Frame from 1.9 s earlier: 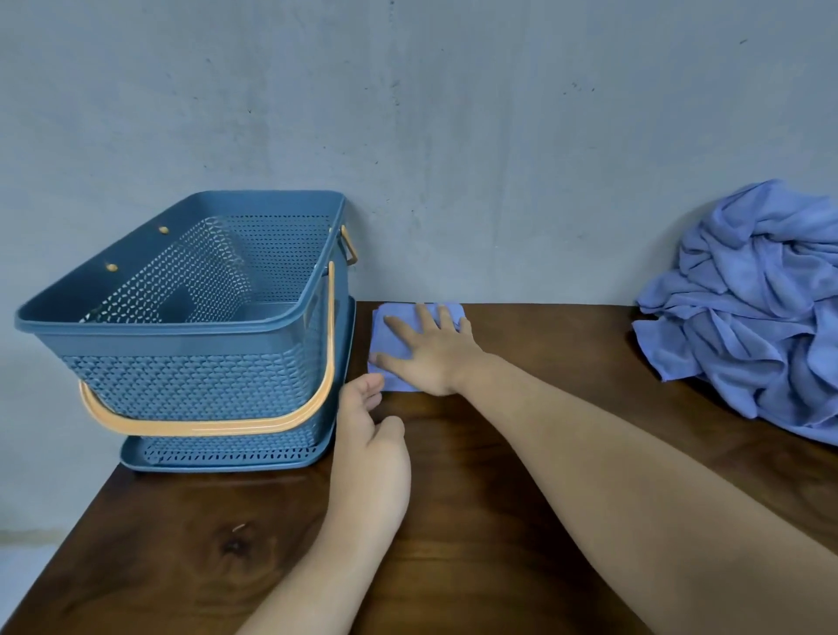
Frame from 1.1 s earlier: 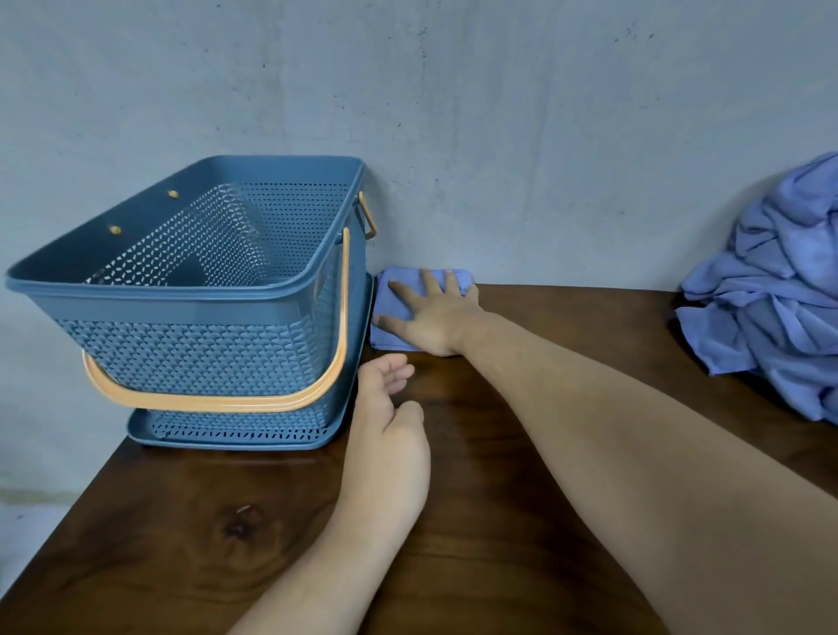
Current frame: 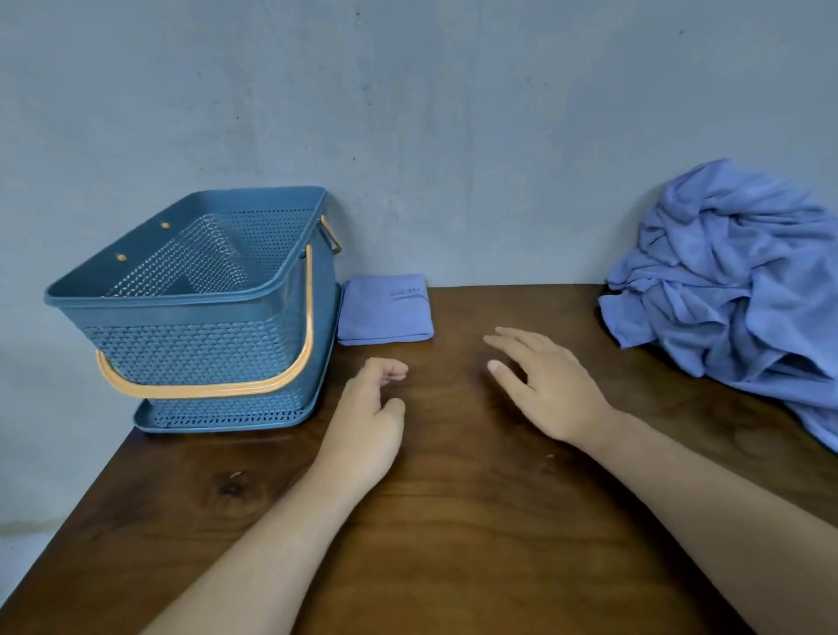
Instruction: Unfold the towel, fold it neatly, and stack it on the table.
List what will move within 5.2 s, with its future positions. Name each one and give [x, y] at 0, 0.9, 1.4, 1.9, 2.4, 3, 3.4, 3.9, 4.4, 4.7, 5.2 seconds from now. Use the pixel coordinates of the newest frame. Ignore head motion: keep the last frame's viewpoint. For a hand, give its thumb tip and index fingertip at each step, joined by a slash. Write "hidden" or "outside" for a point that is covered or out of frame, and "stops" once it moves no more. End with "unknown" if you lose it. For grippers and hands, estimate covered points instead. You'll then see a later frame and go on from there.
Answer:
blue Yoga Fitness towel: hidden hidden [784, 202] [753, 208] [689, 338] [581, 422] [612, 447] [584, 484] [556, 444] [561, 440] [584, 444]
left hand: [392, 407]/[413, 375] [722, 308]/[720, 299] [739, 183]/[718, 189] [621, 157]/[610, 177] [458, 313]/[478, 332] [505, 230]/[509, 237] [529, 336]/[529, 330] [538, 372]/[538, 356] [506, 355]/[503, 353] [492, 368]/[499, 346] [495, 361]/[496, 339]
right hand: [500, 361]/[492, 338] [814, 351]/[812, 314] [802, 359]/[810, 318] [782, 357]/[800, 313] [729, 366]/[759, 310] [664, 408]/[639, 385] [665, 433]/[652, 428] [614, 388]/[597, 367] [613, 345]/[589, 327] [590, 351]/[558, 330] [610, 344]/[595, 346]

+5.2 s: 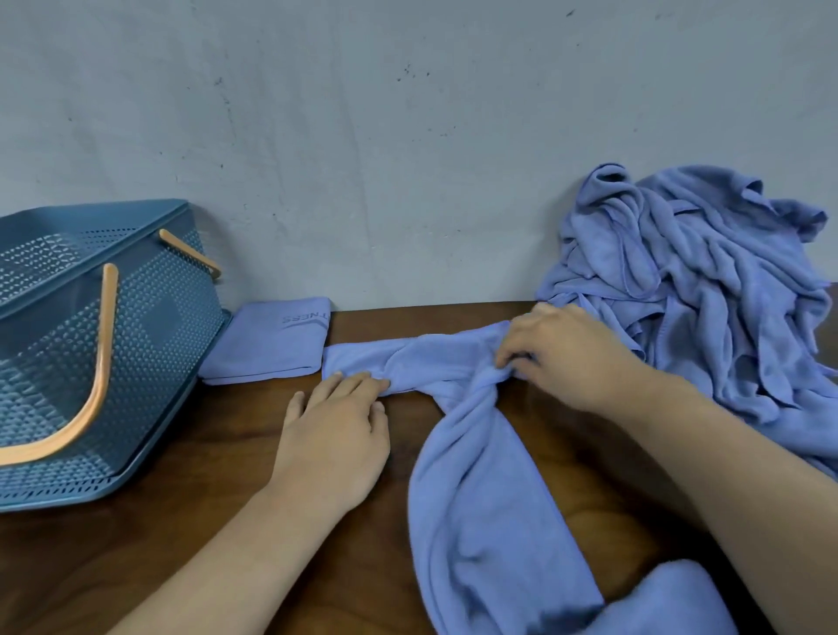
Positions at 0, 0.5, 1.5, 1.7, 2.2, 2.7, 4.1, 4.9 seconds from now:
blue Yoga Fitness towel: [484, 498] [503, 508] [514, 497] [512, 501] [516, 499] [537, 460] [530, 463] [515, 459]
left hand: [374, 396]/[385, 368] [429, 432]/[466, 387] [399, 419]/[413, 389] [417, 420]/[426, 415] [379, 378]/[370, 396] [376, 384]/[373, 385] [353, 374]/[370, 375] [352, 368]/[370, 360]
right hand: [519, 369]/[501, 372] [482, 398]/[452, 398] [515, 383]/[488, 400] [473, 448]/[443, 440] [487, 403]/[478, 427] [590, 384]/[565, 388] [454, 361]/[487, 376] [459, 387]/[434, 389]

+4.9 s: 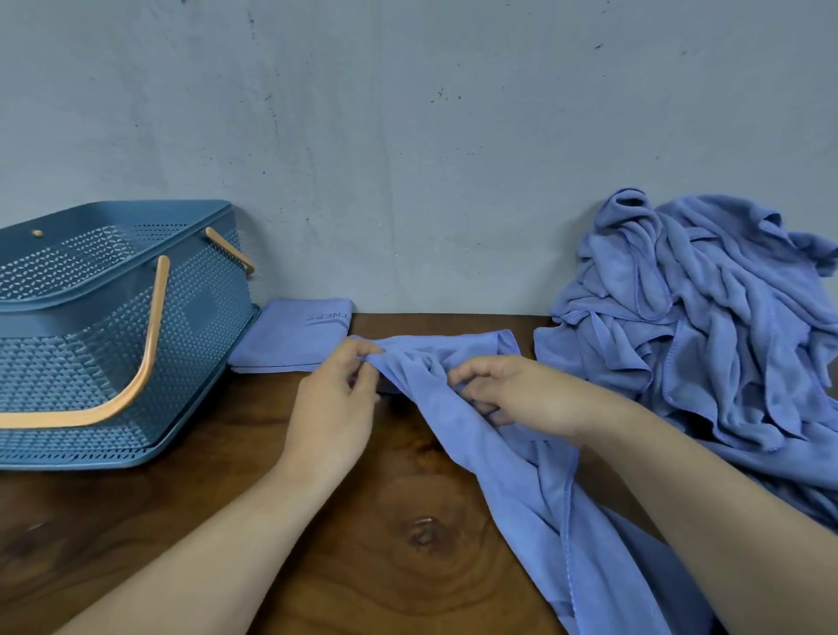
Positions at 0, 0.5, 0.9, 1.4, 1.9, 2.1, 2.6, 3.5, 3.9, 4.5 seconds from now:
blue Yoga Fitness towel: [517, 465] [492, 466] [491, 459] [484, 436] [489, 465] [488, 453] [491, 498] [485, 540] [483, 553] [494, 568]
left hand: [369, 366]/[387, 361] [363, 349]/[373, 356] [399, 397]/[376, 337] [347, 346]/[336, 335] [401, 487]/[382, 418] [332, 416]/[322, 388] [379, 538]/[373, 420] [371, 474]/[366, 455] [418, 508]/[385, 538] [400, 471]/[371, 498]
right hand: [469, 392]/[445, 393] [491, 409]/[468, 365] [515, 454]/[569, 470] [587, 421]/[562, 425] [584, 455]/[642, 479] [598, 425]/[578, 450] [581, 465]/[592, 448] [556, 530]/[607, 525] [543, 511]/[527, 481] [541, 489]/[531, 480]

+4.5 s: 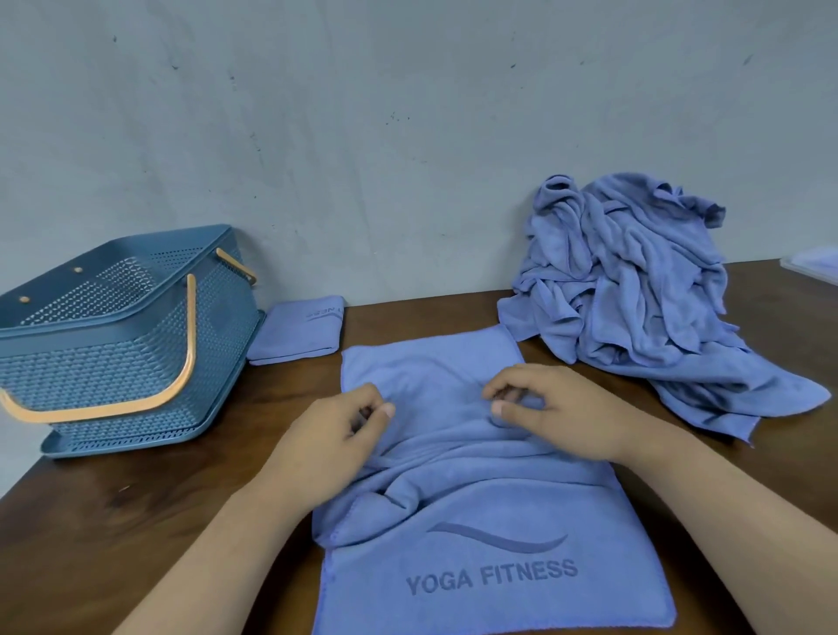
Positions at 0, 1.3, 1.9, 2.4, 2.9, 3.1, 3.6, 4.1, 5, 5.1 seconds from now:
blue Yoga Fitness towel: [465, 465] [459, 448] [458, 433] [460, 436] [463, 455] [460, 458] [461, 467] [461, 468] [454, 463] [450, 444]
left hand: [391, 408]/[372, 430] [444, 373]/[418, 333] [414, 322]/[397, 301] [361, 352]/[375, 360] [326, 459]/[346, 450] [315, 491]/[351, 480] [318, 497]/[343, 487] [337, 586]/[379, 552] [350, 501]/[343, 513] [349, 451]/[338, 471]
right hand: [494, 408]/[488, 404] [473, 357]/[468, 335] [471, 322]/[465, 303] [525, 332]/[510, 341] [574, 431]/[557, 422] [574, 490]/[554, 460] [604, 495]/[586, 500] [588, 532]/[570, 520] [575, 515]/[565, 508] [559, 442]/[547, 444]

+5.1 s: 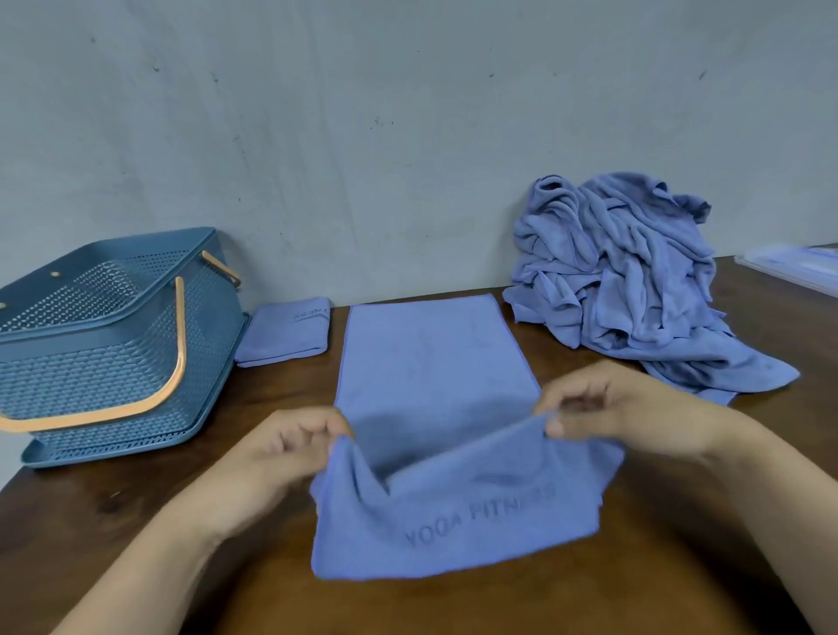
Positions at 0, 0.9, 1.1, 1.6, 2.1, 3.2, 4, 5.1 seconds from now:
blue Yoga Fitness towel: [445, 432] [454, 441] [456, 441] [458, 440] [452, 414] [450, 423] [445, 419] [434, 411]
left hand: [350, 443]/[340, 462] [357, 436]/[343, 409] [344, 446]/[346, 412] [357, 447]/[361, 452] [332, 296]/[332, 331] [357, 357]/[359, 345] [359, 353]/[351, 335] [408, 359]/[395, 338]
right hand: [545, 426]/[534, 429] [533, 436]/[508, 366] [555, 452]/[516, 391] [533, 376]/[529, 381] [505, 299]/[497, 300] [512, 328]/[496, 316] [504, 330]/[490, 319] [465, 361]/[461, 333]

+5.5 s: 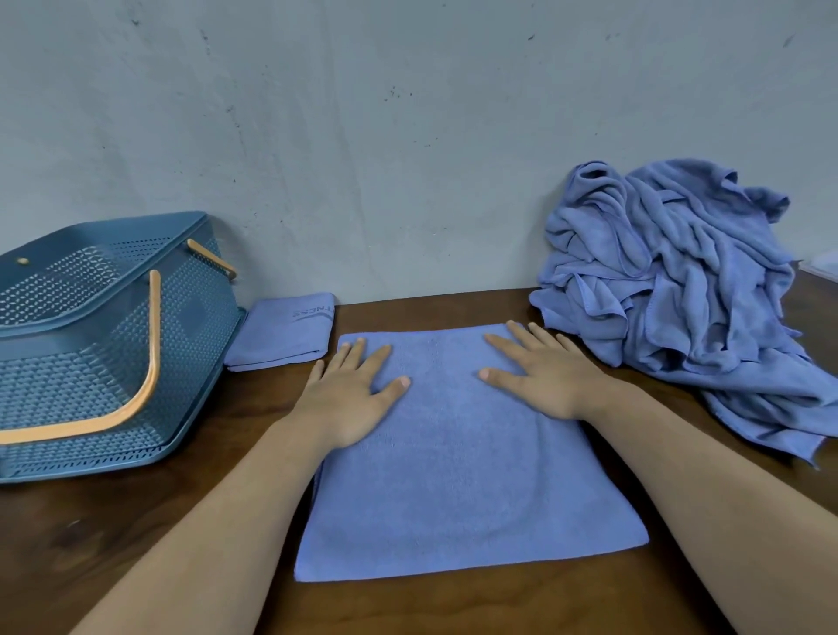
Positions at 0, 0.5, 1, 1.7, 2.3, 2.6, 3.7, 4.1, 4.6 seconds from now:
blue Yoga Fitness towel: [452, 443] [452, 443] [452, 443] [452, 443] [452, 443] [452, 443] [443, 448] [454, 456] [460, 461]
left hand: [405, 375]/[389, 342] [441, 472]/[423, 406] [381, 435]/[353, 388] [402, 366]/[381, 338] [429, 498]/[426, 434] [397, 523]/[386, 444] [453, 554]/[455, 538] [342, 561]/[359, 558] [312, 558]/[341, 544]
right hand: [485, 367]/[487, 330] [494, 446]/[506, 375] [482, 476]/[501, 391] [476, 479]/[498, 393] [442, 516]/[441, 439] [515, 524]/[507, 439] [521, 555]/[511, 543] [604, 519]/[590, 524] [622, 526]/[596, 502]

